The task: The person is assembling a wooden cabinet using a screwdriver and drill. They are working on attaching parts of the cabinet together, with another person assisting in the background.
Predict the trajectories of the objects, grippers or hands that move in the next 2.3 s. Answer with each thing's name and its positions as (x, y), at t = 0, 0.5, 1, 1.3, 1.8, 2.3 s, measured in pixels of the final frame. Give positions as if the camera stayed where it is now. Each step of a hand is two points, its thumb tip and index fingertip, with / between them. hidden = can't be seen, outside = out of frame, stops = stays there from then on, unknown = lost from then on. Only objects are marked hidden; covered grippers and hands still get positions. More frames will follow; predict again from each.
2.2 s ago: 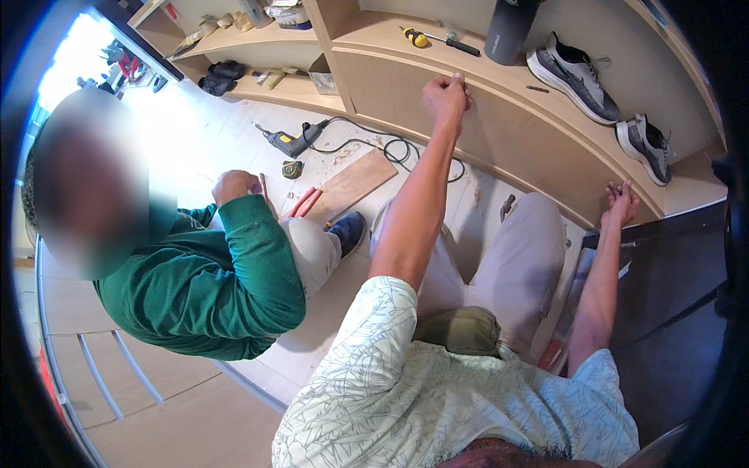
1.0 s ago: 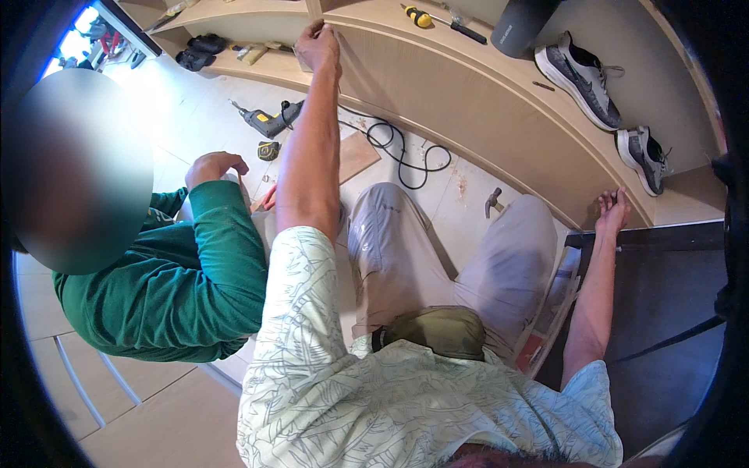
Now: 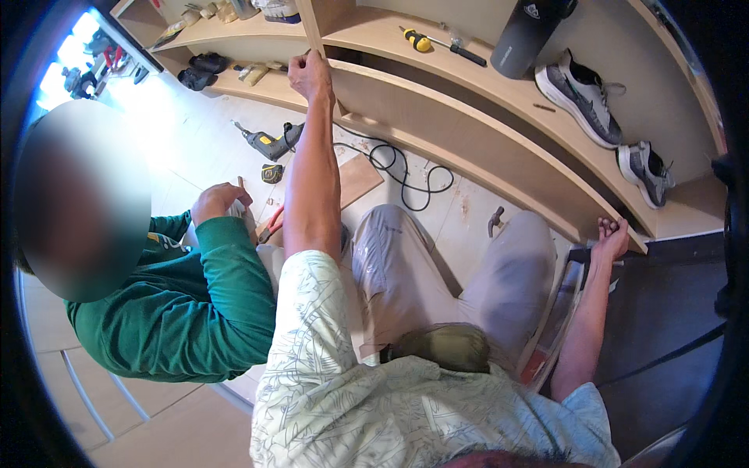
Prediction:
long wooden cabinet door panel: (486, 150) (482, 139) stops
left hand: (320, 50)/(314, 51) (331, 58)/(324, 58) (332, 51)/(325, 54) (318, 64)/(318, 66) (301, 62)/(300, 60) (313, 59)/(308, 59)

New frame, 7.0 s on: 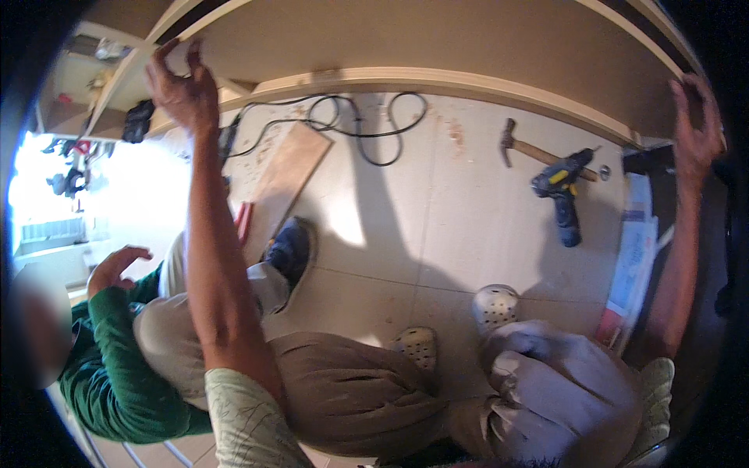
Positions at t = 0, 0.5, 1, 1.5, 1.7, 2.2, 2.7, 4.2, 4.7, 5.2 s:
long wooden cabinet door panel: (433, 33) (445, 36) (465, 38) (460, 42) (466, 44) (469, 43) (470, 41) (479, 42) (476, 44) (460, 38)
left hand: (195, 44)/(177, 42) (198, 38)/(177, 36) (191, 54)/(173, 56) (203, 20)/(176, 22) (203, 30)/(174, 32) (200, 51)/(171, 54) (202, 16)/(186, 8) (236, 31)/(226, 14) outside (228, 11)/outside
right hand: (681, 84)/(687, 71) (681, 88)/(686, 72) (679, 106)/(689, 96) (675, 67)/(682, 55) (677, 80)/(686, 69) (678, 104)/(688, 95) (676, 73)/(682, 59) (675, 109)/(684, 101) (674, 69)/(681, 60) (505, 133)/(504, 119)

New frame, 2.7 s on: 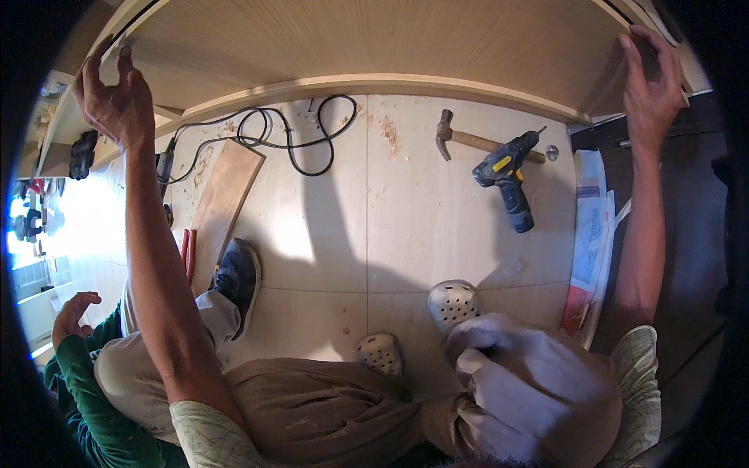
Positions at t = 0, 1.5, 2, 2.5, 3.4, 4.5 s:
left hand: (125, 46)/(111, 40) (153, 59)/(142, 43) (155, 21)/(150, 9) (147, 39)/(145, 23) (144, 65)/(138, 51) unknown
right hand: (626, 41)/(633, 26) (626, 78)/(636, 69) (623, 37)/(632, 28) (436, 126)/(434, 111) (395, 74)/(395, 80) (397, 104)/(394, 107)

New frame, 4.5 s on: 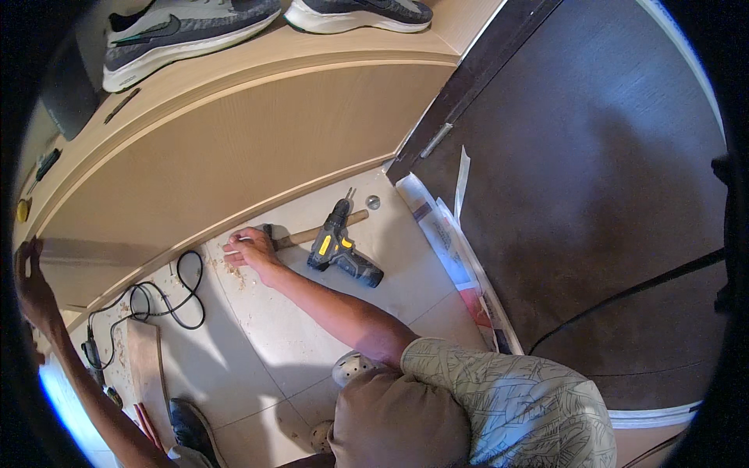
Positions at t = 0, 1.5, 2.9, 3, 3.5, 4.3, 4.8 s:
long wooden cabinet door panel: hidden (192, 188) (174, 207) (175, 208) (164, 215) (174, 198) (180, 196)
right hand: (229, 236)/(229, 237) (239, 222)/(238, 218) (222, 236)/(217, 212) (224, 238)/(217, 215) (221, 246)/(214, 214) (223, 254)/(214, 215) (255, 260)/(247, 229)

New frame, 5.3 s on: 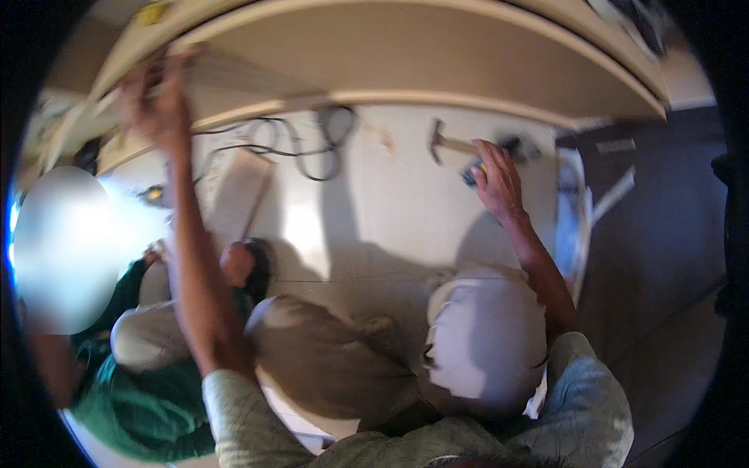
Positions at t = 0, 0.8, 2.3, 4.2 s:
long wooden cabinet door panel: (392, 49) (353, 58) (304, 55) (329, 48)
claw hammer with wooden handle: (468, 147) (451, 116) (97, 105) hidden
left hand: (188, 53)/(172, 48) (156, 72)/(162, 105) (196, 37)/(155, 93) (169, 46)/(155, 80)
right hand: (483, 173)/(485, 148) (464, 126)/(453, 120) (105, 93)/(116, 71) unknown

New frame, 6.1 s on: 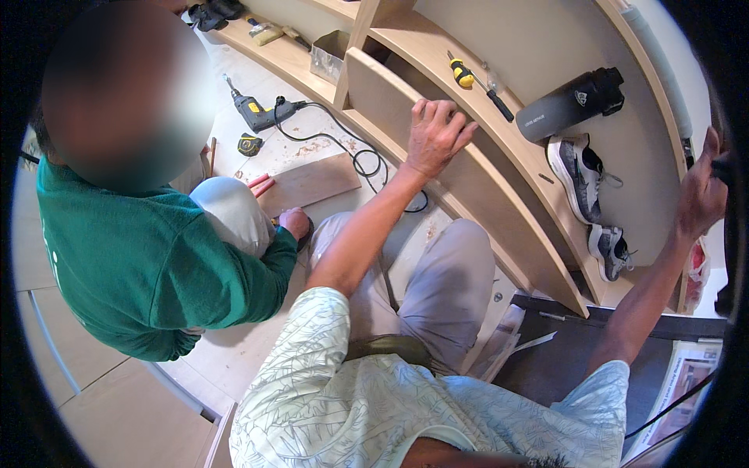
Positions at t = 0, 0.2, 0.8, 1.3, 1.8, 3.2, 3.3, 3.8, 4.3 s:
long wooden cabinet door panel: (480, 181) (489, 182) (477, 180) (496, 188) (497, 197) (486, 178) (483, 171) (484, 185) (484, 185)
claw hammer with wooden handle: (712, 146) (670, 122) (414, 52) (388, 62) (387, 55) (578, 215) (574, 234) (551, 258) (643, 292)
left hand: (473, 130)/(459, 124) (487, 115)/(471, 114) (471, 120)/(466, 86) (463, 116)/(474, 83) (460, 115)/(474, 83) (456, 105)/(427, 82) (452, 104)/(429, 77) (457, 103)/(415, 74) (479, 156)/(481, 139)

